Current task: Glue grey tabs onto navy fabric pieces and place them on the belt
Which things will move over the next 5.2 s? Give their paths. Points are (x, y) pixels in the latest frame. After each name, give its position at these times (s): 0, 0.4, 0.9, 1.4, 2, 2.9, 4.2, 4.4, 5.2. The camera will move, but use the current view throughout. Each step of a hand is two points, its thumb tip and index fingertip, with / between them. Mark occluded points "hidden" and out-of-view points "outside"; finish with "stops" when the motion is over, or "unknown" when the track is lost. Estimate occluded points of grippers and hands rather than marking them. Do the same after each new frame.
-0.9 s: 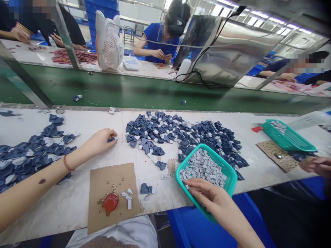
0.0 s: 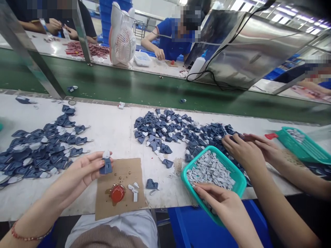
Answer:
navy piece with grey tip: (106, 165) (96, 176) (83, 191) (74, 203) (81, 200) (88, 190) (117, 89) (101, 87) (101, 87)
navy piece with grey tip: (183, 101) (183, 101) (183, 101) (183, 101) (183, 101) (183, 101) (183, 101) (135, 76) (119, 99)
small grey tab: (194, 186) (193, 186) (134, 193) (113, 193) (109, 194) (111, 193) hidden hidden hidden
left hand: (108, 160)/(109, 153) (98, 175)/(96, 166) (91, 190)/(92, 183) (90, 200)/(91, 188) (104, 198)/(98, 190) (106, 190)/(113, 172) (120, 94)/(119, 90) (129, 94)/(128, 89) (120, 109)/(125, 108)
right hand: (194, 185)/(191, 187) (193, 188)/(190, 182) (137, 193)/(136, 193) (116, 190)/(112, 199) (106, 196)/(111, 190) (107, 191)/(117, 188) (198, 167)/(194, 169) (196, 167)/(194, 169) (193, 167)/(191, 168)

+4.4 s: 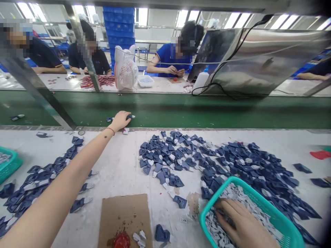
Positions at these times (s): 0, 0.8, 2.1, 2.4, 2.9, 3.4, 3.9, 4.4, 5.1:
navy piece with grey tip: (130, 116) (105, 156) outside outside outside outside outside outside outside
left hand: (132, 119)/(131, 114) (119, 144)/(124, 141) outside outside outside outside outside outside outside
right hand: (215, 209)/(212, 209) (211, 211)/(209, 209) outside outside outside outside outside outside outside

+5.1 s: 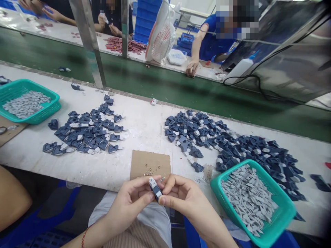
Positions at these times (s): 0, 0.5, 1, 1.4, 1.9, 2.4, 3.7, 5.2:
navy piece with grey tip: (155, 188) (150, 153) (145, 87) (151, 86) (80, 78) stops
navy piece with grey tip: hidden hidden hidden hidden (177, 119) (177, 125) (128, 173) (132, 185)
small grey tab: hidden hidden hidden hidden (233, 189) (227, 193) hidden (151, 182)
left hand: (157, 192)/(162, 177) (156, 157)/(152, 143) (146, 89)/(144, 87) (149, 90)/(147, 86) (177, 120)/(174, 117) (176, 127)/(182, 125) (135, 175)/(135, 168) (137, 189)/(140, 182)
right hand: (158, 198)/(168, 196) (184, 182)/(178, 179) (237, 194)/(228, 189) (233, 190)/(223, 188) (238, 189)/(230, 183) (235, 191)/(228, 190) (230, 189)/(224, 192) (154, 184)/(147, 183)

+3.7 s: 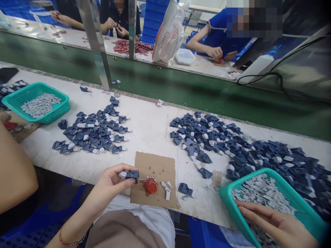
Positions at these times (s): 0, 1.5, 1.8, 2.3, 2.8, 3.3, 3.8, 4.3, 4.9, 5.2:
navy piece with grey tip: (130, 175) (133, 187) (134, 187) (131, 184) (134, 185) (142, 187) (145, 188) (144, 189) (139, 185) (136, 185)
small grey tab: hidden (155, 186) (154, 188) (177, 176) (175, 179) stops
small grey tab: hidden hidden hidden hidden hidden hidden hidden hidden (240, 205) (180, 192)
left hand: (136, 178)/(137, 171) (138, 192)/(141, 184) (138, 193)/(142, 185) (137, 189)/(138, 181) (141, 188)/(140, 181) (150, 190)/(147, 183) (151, 192)/(149, 185) (150, 194)/(149, 187) (145, 189)/(144, 181) (139, 188)/(140, 183)
right hand: (241, 200)/(234, 203) (156, 189)/(149, 186) (155, 189)/(149, 189) (178, 177)/(175, 173) (193, 186)/(187, 179) (236, 194)/(231, 193) (235, 197)/(235, 196) (240, 207)/(237, 204) (242, 208)/(240, 201) (189, 198)/(186, 196)

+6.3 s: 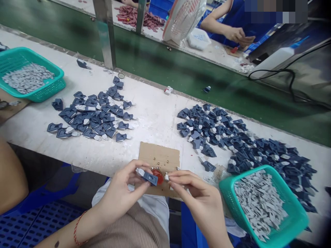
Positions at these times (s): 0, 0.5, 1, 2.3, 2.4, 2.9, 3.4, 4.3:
navy piece with grey tip: (148, 176) (159, 181) (159, 180) (170, 69) (172, 72) (158, 65) stops
navy piece with grey tip: (207, 89) (207, 89) (207, 89) (207, 89) (207, 89) (236, 53) (286, 74) (148, 161)
left hand: (148, 181)/(152, 170) (160, 184)/(168, 178) (160, 183)/(166, 176) (166, 69)/(163, 68) (170, 68)/(167, 69) (176, 71)/(174, 68) (184, 88)/(185, 85) (158, 164)/(156, 154)
right hand: (171, 181)/(169, 183) (170, 185)/(169, 183) (172, 190)/(165, 185) (255, 197)/(243, 192) (255, 191)/(243, 186) (252, 188)/(241, 182) (206, 191)/(200, 190) (210, 201)/(203, 191)

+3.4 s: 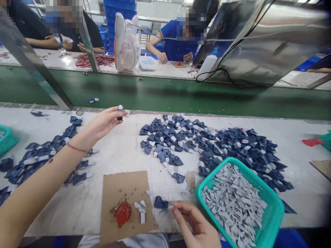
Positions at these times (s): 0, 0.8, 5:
navy piece with grey tip: (120, 114) (102, 200) (76, 198)
small grey tab: (171, 207) (175, 212) hidden
left hand: (125, 113)/(125, 110) (104, 200)/(109, 185) (88, 187)/(95, 178)
right hand: (172, 208)/(170, 208) (179, 219)/(175, 207) unknown

